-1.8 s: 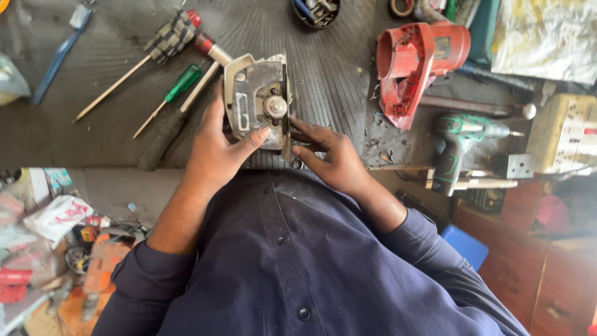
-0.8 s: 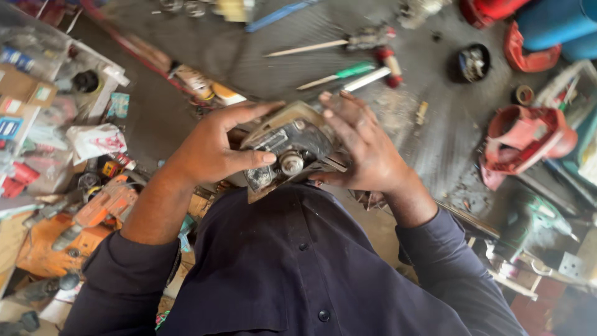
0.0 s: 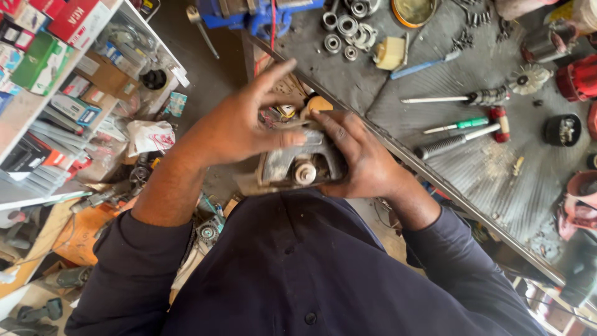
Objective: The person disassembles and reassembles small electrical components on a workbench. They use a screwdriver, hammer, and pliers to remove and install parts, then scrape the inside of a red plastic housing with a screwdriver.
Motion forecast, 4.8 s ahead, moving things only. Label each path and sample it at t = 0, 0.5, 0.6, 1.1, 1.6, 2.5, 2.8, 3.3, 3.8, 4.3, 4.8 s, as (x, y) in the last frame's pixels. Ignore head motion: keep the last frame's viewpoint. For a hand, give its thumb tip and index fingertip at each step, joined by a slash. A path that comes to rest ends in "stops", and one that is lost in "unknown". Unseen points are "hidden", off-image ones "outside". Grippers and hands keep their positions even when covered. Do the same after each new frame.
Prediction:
grey circular saw guard with base plate: (298, 161) outside outside outside outside outside outside outside outside outside outside
steel handle of the blue vise: (205, 35) (205, 35) (205, 35) outside outside (214, 58) (221, 76) outside outside (210, 61) (214, 61)
left hand: (298, 140)/(289, 59) (178, 46)/(182, 43) (197, 46)/(208, 53) outside (197, 6)/(209, 7) (209, 71)/(230, 70) (205, 91)/(224, 85) (205, 16)/(213, 16) outside (228, 123)/(235, 105) (234, 106)/(225, 98)
right hand: (322, 187)/(315, 111) (277, 25)/outside (266, 13)/outside (250, 21)/outside (251, 28)/outside (248, 28)/outside (246, 27)/outside (243, 26)/outside (246, 29)/outside (243, 27)/outside (249, 18)/outside

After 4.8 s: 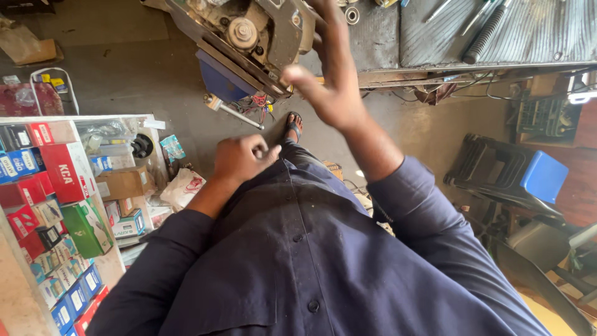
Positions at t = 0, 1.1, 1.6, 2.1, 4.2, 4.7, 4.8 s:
left hand: (290, 141)/(271, 138) (239, 191)/(231, 185) (456, 67)/(456, 65) outside (510, 43)/(520, 31) (535, 35)/(544, 24) (541, 33)/(551, 24)
right hand: (287, 75)/outside (371, 148)/(370, 138) (447, 117)/(443, 108) (485, 107)/(483, 99) unknown

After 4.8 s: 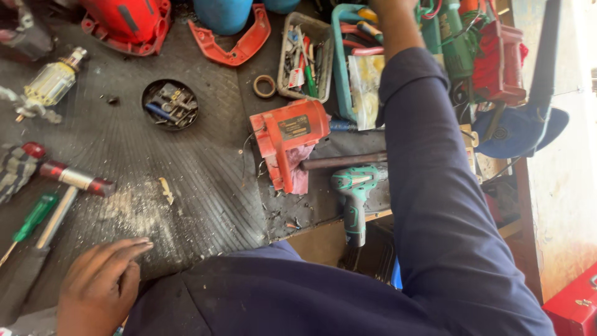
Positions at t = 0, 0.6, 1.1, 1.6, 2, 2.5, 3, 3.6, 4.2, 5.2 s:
small metal bearing puller: hidden (415, 83) (153, 238) (96, 264) (103, 263) (137, 240) (143, 239) (142, 235) stops
left hand: (132, 258)/(144, 244) (137, 257)/(149, 243) (2, 310)/(114, 263) outside/(56, 257) outside/(80, 282) (15, 297)/(113, 249) outside/(118, 247) (5, 289)/(122, 244) outside/(116, 245) (3, 275)/(101, 218)

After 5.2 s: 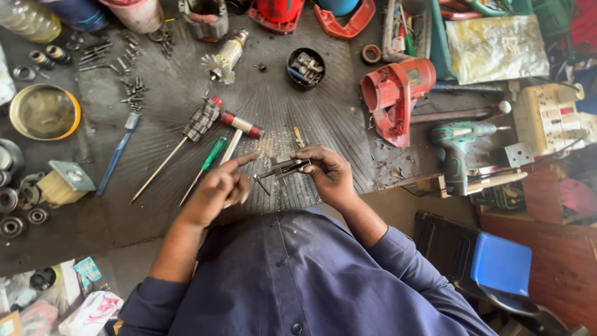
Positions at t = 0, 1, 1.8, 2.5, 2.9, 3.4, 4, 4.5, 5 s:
small metal bearing puller: (283, 170) (203, 175) (245, 197) (246, 195) (249, 193) stops
motor armature with white fan: (227, 57) (225, 62) (268, 198) (269, 197) (272, 196) (278, 191) stops
left hand: (218, 178)/(254, 159) (208, 177)/(199, 166) (254, 198)/(243, 184) (252, 196)/(241, 182) (253, 194)/(241, 181) (222, 232)/(209, 222) (226, 226)/(236, 208) (221, 213)/(214, 212) (217, 214)/(222, 203)
right hand: (305, 166)/(298, 156) (221, 89)/(201, 35) (262, 214)/(253, 182) (262, 212)/(259, 184) (262, 210)/(258, 183) (265, 200)/(262, 178) stops

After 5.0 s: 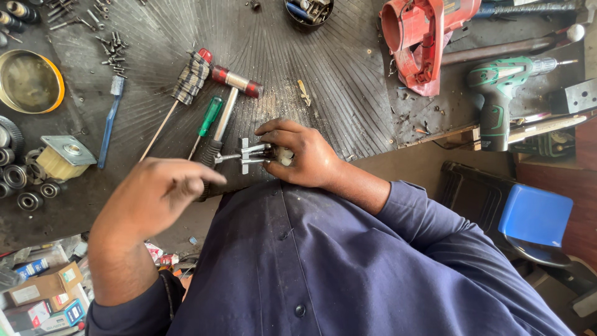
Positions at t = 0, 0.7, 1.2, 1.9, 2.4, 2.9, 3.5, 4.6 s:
small metal bearing puller: (246, 156) (247, 153) (249, 148) (264, 137) (246, 146) (304, 175) (350, 164) (337, 124)
motor armature with white fan: (284, 156) (282, 153) (286, 151) (285, 151) (272, 151) (279, 144) (286, 137) (272, 132)
left hand: (210, 188)/(219, 174) (229, 150)/(224, 150) (218, 158)/(219, 139) (247, 164)/(223, 138) (276, 156)/(262, 147) (315, 185)/(300, 167) (342, 142)/(336, 147) (330, 127)/(315, 123)
right hand: (271, 166)/(261, 143) (269, 165)/(261, 138) (272, 163)/(262, 135) (264, 157)/(263, 132) (274, 171)/(265, 153) (309, 177)/(294, 170) (346, 165)/(364, 152) (351, 161)/(359, 150)

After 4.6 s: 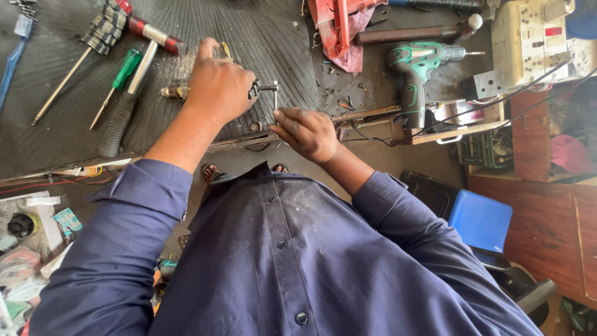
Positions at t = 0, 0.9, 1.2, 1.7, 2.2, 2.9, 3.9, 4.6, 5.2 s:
small metal bearing puller: (259, 90) (259, 95) (263, 103) (256, 94) (262, 104) (260, 110) (262, 111) (262, 113) (259, 106)
motor armature with white fan: (193, 92) (193, 89) (195, 89) (181, 81) (190, 92) (190, 99) (193, 93) (190, 97) (185, 91)
left hand: (256, 96)/(240, 90) (245, 89)/(245, 92) (248, 85)/(245, 98) (240, 72)/(234, 91) (251, 82)/(245, 98) (248, 89)/(246, 102) (253, 88)/(247, 104) (251, 90)/(245, 105) (247, 90)/(245, 97)
right hand: (272, 128)/(276, 113) (277, 114)/(271, 93) (272, 119)/(276, 109) (272, 118)/(280, 79) (272, 98)/(281, 115) (266, 130)/(275, 102) (265, 118)/(285, 116) (269, 132)/(276, 107) (262, 130)/(281, 106)

